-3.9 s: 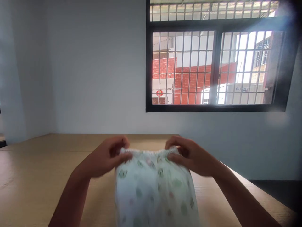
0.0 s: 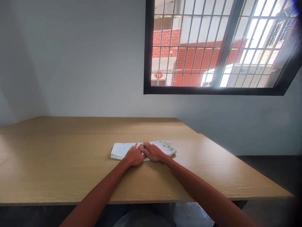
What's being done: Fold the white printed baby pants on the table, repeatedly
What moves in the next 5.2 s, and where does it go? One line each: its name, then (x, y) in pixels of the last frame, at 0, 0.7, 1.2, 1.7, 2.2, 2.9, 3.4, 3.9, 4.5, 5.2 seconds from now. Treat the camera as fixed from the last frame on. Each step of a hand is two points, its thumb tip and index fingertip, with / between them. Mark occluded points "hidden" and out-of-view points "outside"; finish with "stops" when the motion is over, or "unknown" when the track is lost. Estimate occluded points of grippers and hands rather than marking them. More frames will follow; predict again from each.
white printed baby pants: (143, 151) (143, 150) (143, 168) (138, 177) (139, 169) (137, 166) (136, 168) (136, 169) (141, 172) (143, 167)
left hand: (146, 154)/(144, 145) (136, 149)/(131, 143) (116, 145)/(117, 140) (129, 153)/(131, 151) (129, 151)/(132, 149) (142, 171)/(146, 163) (130, 173)/(134, 159) (126, 187)/(130, 167) (132, 164)/(132, 170) (146, 171)/(145, 157)
right hand: (144, 150)/(144, 145) (150, 149)/(150, 143) (164, 207)/(158, 173) (164, 190)/(155, 184) (134, 152)/(132, 149) (138, 160)/(133, 153) (142, 178)/(138, 161) (150, 182)/(143, 164) (149, 164)/(151, 172) (152, 155)/(149, 155)

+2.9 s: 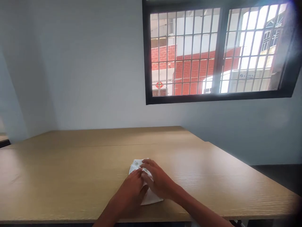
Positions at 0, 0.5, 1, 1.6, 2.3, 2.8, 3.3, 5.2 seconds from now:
white printed baby pants: (143, 181) (142, 183) (143, 184) (148, 188) (149, 182) (150, 174) (155, 197) hidden
left hand: (149, 186)/(152, 178) (137, 189)/(140, 173) (133, 205)/(136, 183) (138, 178)/(138, 185) (152, 187)/(151, 170) (146, 189)/(149, 173) (144, 195)/(153, 179) unknown
right hand: (144, 174)/(138, 167) (149, 194)/(144, 176) (157, 199)/(150, 179) (155, 179)/(158, 187) (158, 169)/(155, 169) (152, 200)/(152, 175) (166, 200)/(161, 190) unknown

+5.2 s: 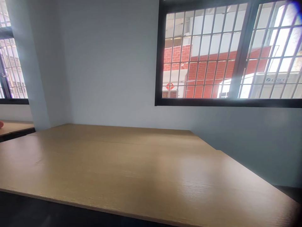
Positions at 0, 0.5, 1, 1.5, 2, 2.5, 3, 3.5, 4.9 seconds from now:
white printed baby pants: hidden (157, 169) (160, 181) (161, 177) (162, 173) (157, 175) (154, 195) (154, 171) (150, 162)

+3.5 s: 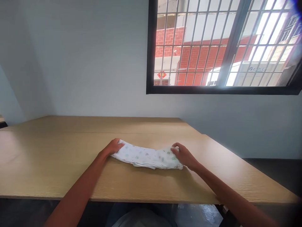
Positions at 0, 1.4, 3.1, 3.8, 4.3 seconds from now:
white printed baby pants: (146, 157) (142, 149) (136, 184) (135, 167) (134, 162)
left hand: (126, 144)/(122, 146) (144, 150)/(142, 143) (127, 153)/(131, 153) (130, 149)/(130, 145) (128, 167)/(130, 156)
right hand: (173, 147)/(173, 150) (138, 146)/(137, 143) (159, 196)/(149, 184) (137, 149)/(135, 144) (141, 163)/(140, 152)

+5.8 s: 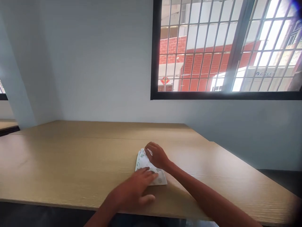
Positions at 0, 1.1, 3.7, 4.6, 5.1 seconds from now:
white printed baby pants: (148, 168) (156, 179) (166, 210) (153, 161) (149, 163)
left hand: (155, 203)/(158, 175) (153, 180)/(154, 168) (120, 203)/(118, 207) (140, 165)/(140, 155) (131, 223)/(144, 184)
right hand: (147, 151)/(145, 153) (161, 174)/(157, 163) (202, 210)/(209, 211) (161, 147)/(158, 152) (171, 156)/(172, 160)

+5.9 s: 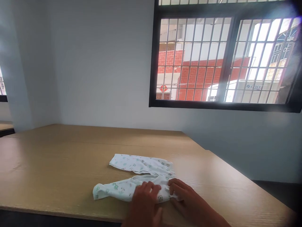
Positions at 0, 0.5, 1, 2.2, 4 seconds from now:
white printed baby pants: (141, 178) (145, 181) (148, 185) (147, 167) (142, 186)
left hand: (154, 199)/(157, 185) (104, 204)/(118, 196) (111, 170)/(111, 174) (152, 170)/(152, 161) (137, 164)/(137, 164)
right hand: (178, 198)/(173, 198) (183, 213)/(172, 197) (189, 191)/(185, 188) (146, 164)/(144, 159) (146, 165)/(142, 162)

